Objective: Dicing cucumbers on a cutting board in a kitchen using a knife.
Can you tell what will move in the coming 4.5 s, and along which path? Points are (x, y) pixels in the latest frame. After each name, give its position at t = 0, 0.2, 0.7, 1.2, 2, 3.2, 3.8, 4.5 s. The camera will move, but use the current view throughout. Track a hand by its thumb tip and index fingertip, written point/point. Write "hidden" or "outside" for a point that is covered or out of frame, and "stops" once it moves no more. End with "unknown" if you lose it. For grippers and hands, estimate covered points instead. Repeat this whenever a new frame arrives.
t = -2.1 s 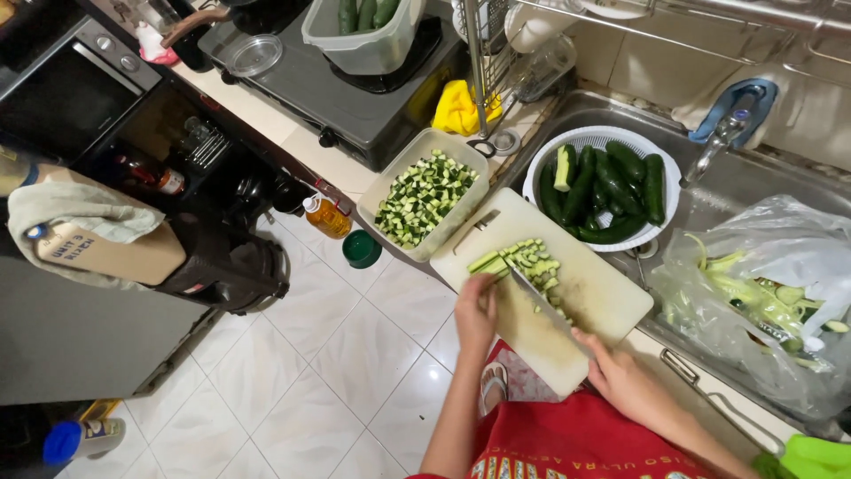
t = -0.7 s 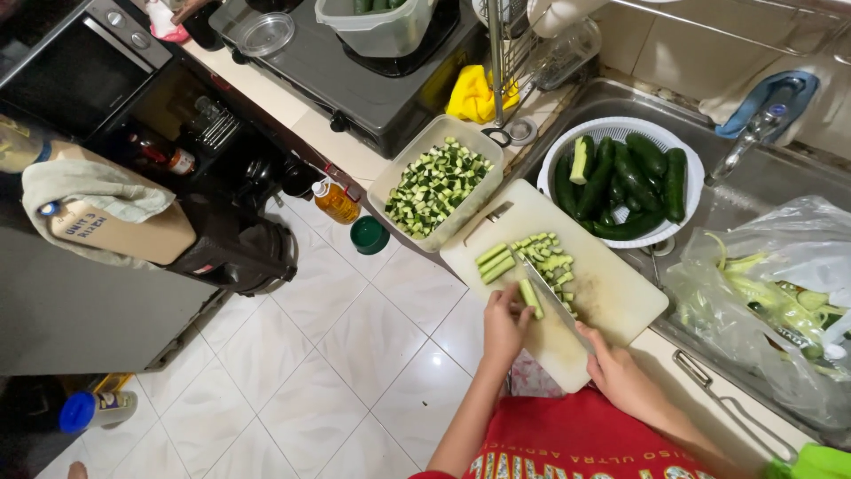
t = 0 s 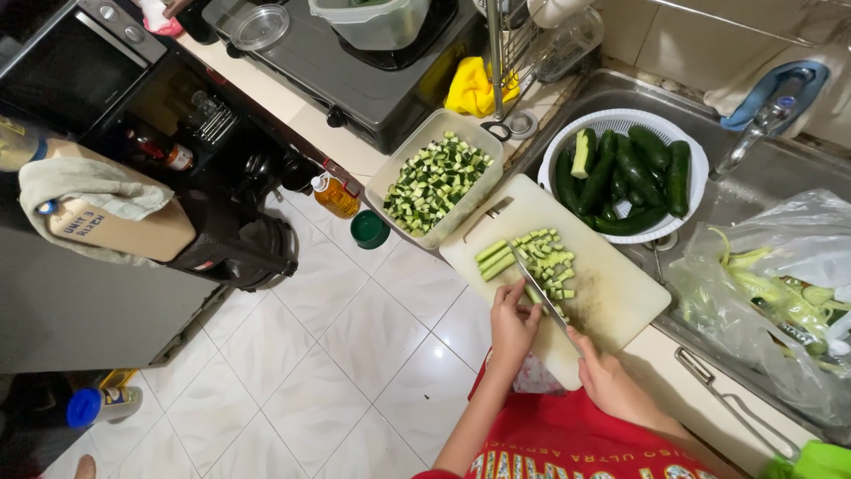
kitchen knife with dark handle: (555, 313) (555, 312) (570, 302) (552, 301) (530, 287) (515, 273) (521, 277) (516, 271)
short cucumber spear: (533, 297) (534, 296) (527, 290) (504, 272) (507, 266) hidden hidden hidden
left hand: (540, 303)/(525, 278) (538, 302)/(525, 278) (536, 303)/(520, 277) (513, 279)/(491, 247) (503, 272)/(491, 238) (500, 274)/(491, 240) (501, 270)/(487, 237) (497, 273)/(483, 241)
right hand: (581, 367)/(569, 331) (582, 366)/(569, 330) (592, 352)/(585, 316) (574, 349)/(567, 310) (539, 329)/(539, 298) (526, 309)/(521, 281) (534, 311)/(529, 282) (530, 301)/(524, 273)

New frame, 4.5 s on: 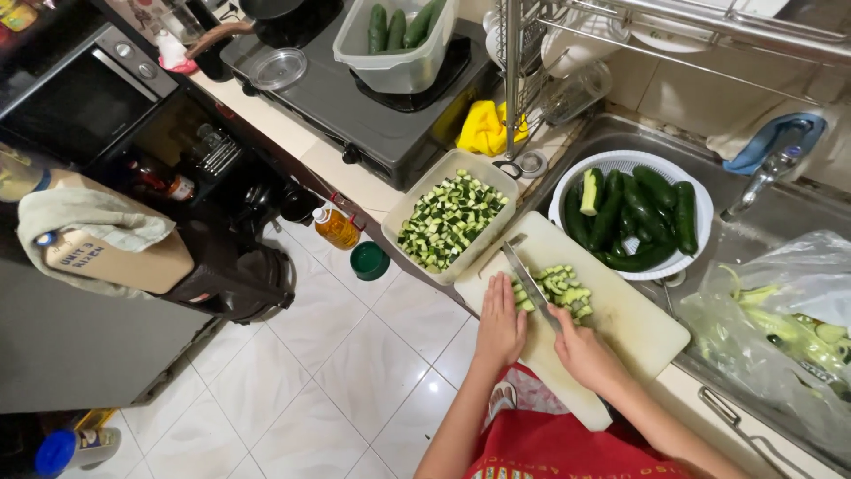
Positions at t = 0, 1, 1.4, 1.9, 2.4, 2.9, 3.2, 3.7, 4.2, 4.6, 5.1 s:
kitchen knife with dark handle: (543, 306) (535, 314) (527, 310) (533, 320) (524, 311) (526, 322) (534, 317) (525, 325) stops
bunch of cucumber strips: (520, 294) (514, 300) (513, 298) (509, 300) (511, 300) (507, 303) stops
left hand: (523, 309)/(508, 276) (517, 317)/(502, 282) (517, 317)/(503, 284) (514, 322)/(497, 285) (516, 319)/(500, 285) (511, 325)/(495, 288) (511, 324)/(494, 289) (508, 319)/(493, 287) (509, 318)/(494, 288) (504, 311)/(493, 284) (495, 297)/(495, 278)
right hand: (559, 337)/(551, 308) (551, 347)/(540, 322) (541, 347)/(530, 320) (548, 352)/(538, 328) (538, 349)/(527, 321) (541, 356)/(529, 327) (545, 354)/(535, 326) (537, 359)/(532, 327) (537, 361)/(532, 331) stops

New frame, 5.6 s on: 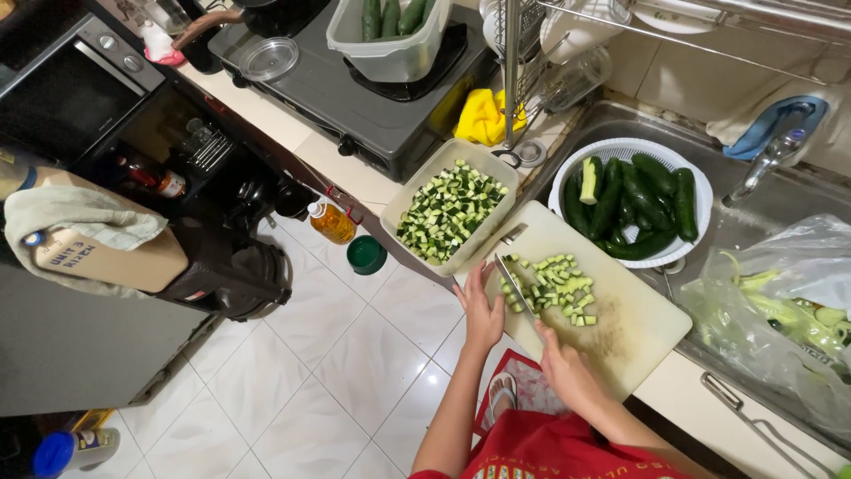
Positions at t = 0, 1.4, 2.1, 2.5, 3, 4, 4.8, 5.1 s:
kitchen knife with dark handle: (531, 314) (589, 316) (489, 222) (479, 222) (488, 224) (669, 300) (604, 306) (586, 312)
pile of diced cucumber: (558, 286) (549, 286) (541, 297) (541, 297) (541, 297) (541, 297) (555, 284) (551, 282)
scoop of diced cucumber: (521, 290) (536, 297) (431, 222) (438, 221) hidden hidden hidden hidden
left hand: (501, 291)/(487, 262) (513, 301)/(502, 271) (419, 231)/(415, 218) (431, 218)/(420, 217) (420, 192)/(400, 182) (618, 256)/(600, 217) (605, 319)/(592, 246) (595, 288)/(581, 261)
right hand: (545, 355)/(539, 321) (623, 364)/(616, 327) (508, 258)/(515, 235) (502, 258)/(505, 236) (494, 224)/(496, 222) (690, 340)/(686, 307) (617, 343)/(618, 314) (599, 344)/(598, 316)

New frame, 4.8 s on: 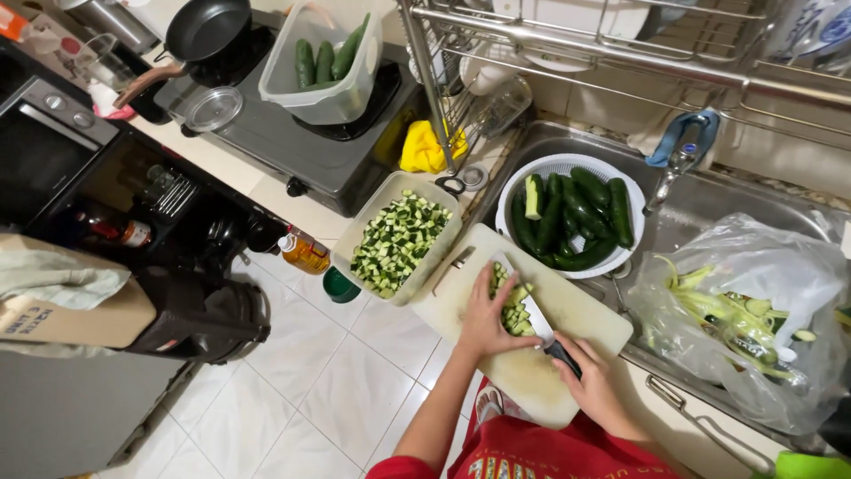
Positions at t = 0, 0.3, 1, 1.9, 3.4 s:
kitchen knife with dark handle: (541, 327) (528, 334) (540, 332) (431, 239) (569, 346)
pile of diced cucumber: (512, 302) (509, 300) (523, 292) (411, 232) hidden
left hand: (539, 342)/(519, 273) (530, 311)/(515, 286) (527, 289)/(525, 287) (395, 223)/(398, 216) (533, 353)/(500, 279)
right hand: (556, 363)/(554, 334) (543, 364)/(540, 336) (550, 356)/(551, 327) (449, 276)/(438, 241) (598, 387)/(597, 360)

